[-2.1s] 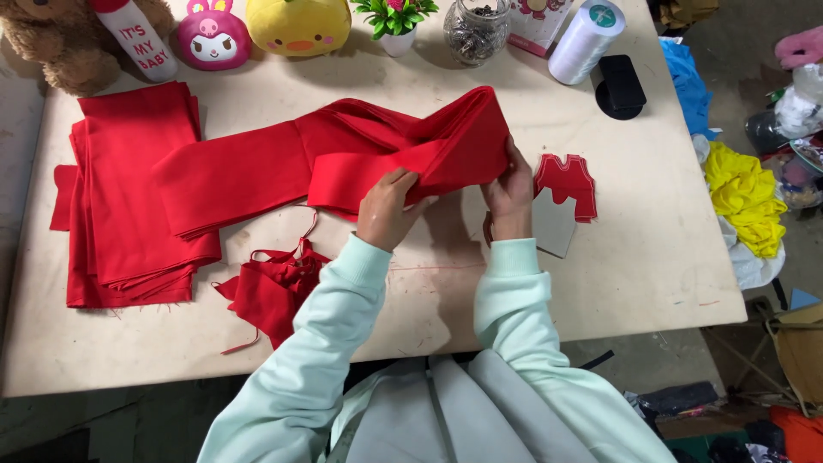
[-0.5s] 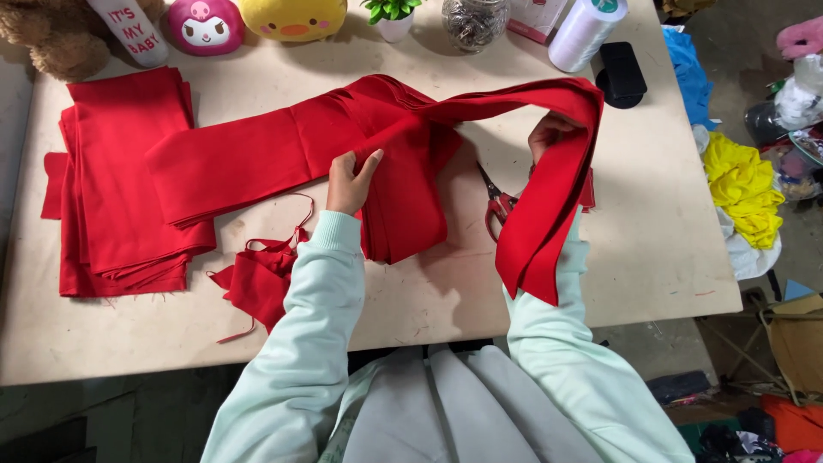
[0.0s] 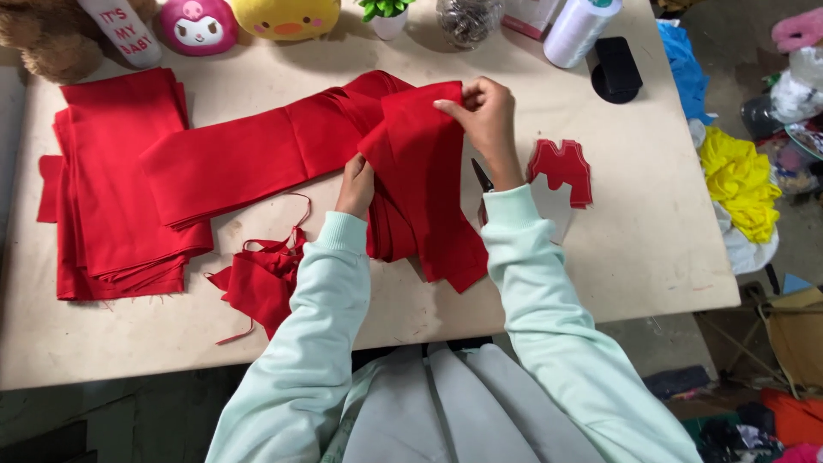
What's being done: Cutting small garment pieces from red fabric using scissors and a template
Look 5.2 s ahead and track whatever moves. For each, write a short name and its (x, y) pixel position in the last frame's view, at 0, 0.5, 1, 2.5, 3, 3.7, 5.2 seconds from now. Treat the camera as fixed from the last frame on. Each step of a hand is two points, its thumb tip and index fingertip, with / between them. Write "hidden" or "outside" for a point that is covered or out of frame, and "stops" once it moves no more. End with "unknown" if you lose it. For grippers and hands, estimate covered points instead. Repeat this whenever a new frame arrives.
long layered red fabric strips: (392, 148) (399, 141) (392, 144) (413, 145) (389, 155) (404, 139) (442, 145)
left hand: (377, 151)/(386, 158) (383, 149)/(370, 167) (376, 171)/(341, 158) (438, 214)/(428, 233) (462, 214)/(445, 215) (401, 180)/(380, 142) (369, 183)/(366, 128)
right hand: (434, 103)/(459, 105) (521, 33)/(503, 28) (514, 45)/(502, 14) (530, 105)/(514, 106) (434, 173)/(448, 108) (506, 93)/(503, 94) (541, 97)/(532, 87)

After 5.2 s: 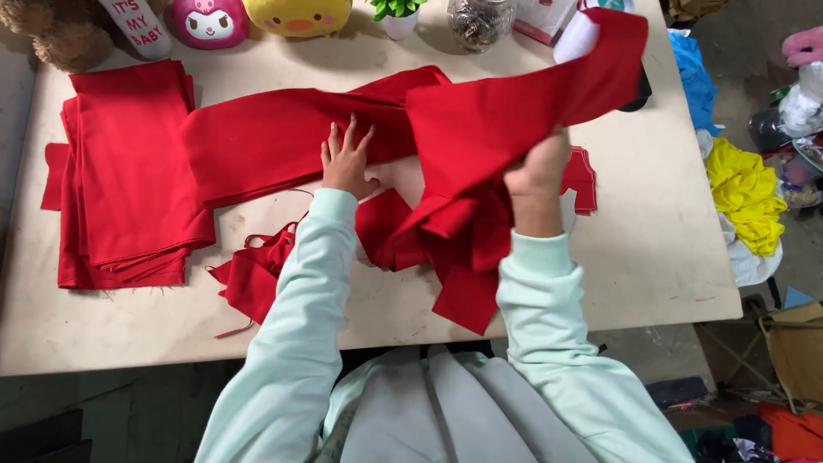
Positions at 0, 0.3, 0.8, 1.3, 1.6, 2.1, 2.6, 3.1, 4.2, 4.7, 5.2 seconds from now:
long layered red fabric strips: (450, 148) (453, 155) (454, 154) (445, 141) (425, 135) (434, 136) (447, 150) (451, 155) (453, 169) (438, 173) (427, 177)
left hand: (375, 183)/(373, 128) (395, 189)/(389, 141) (441, 175)/(444, 142) (362, 114)/(353, 136) (321, 63)/(343, 49) (397, 76)/(413, 63) (418, 141)/(421, 117) (413, 137)/(412, 147) (399, 200)/(374, 184) (385, 180)/(387, 182) (409, 173)/(414, 184)
right hand: (551, 103)/(542, 93) (522, 131)/(552, 110) (485, 81)/(475, 68) (526, 57)/(514, 44) (488, 67)/(464, 66) (401, 157)/(461, 49) (475, 91)/(481, 57) (506, 92)/(517, 108) (588, 232)/(605, 194) (441, 262)/(434, 219) (453, 165)/(408, 110)

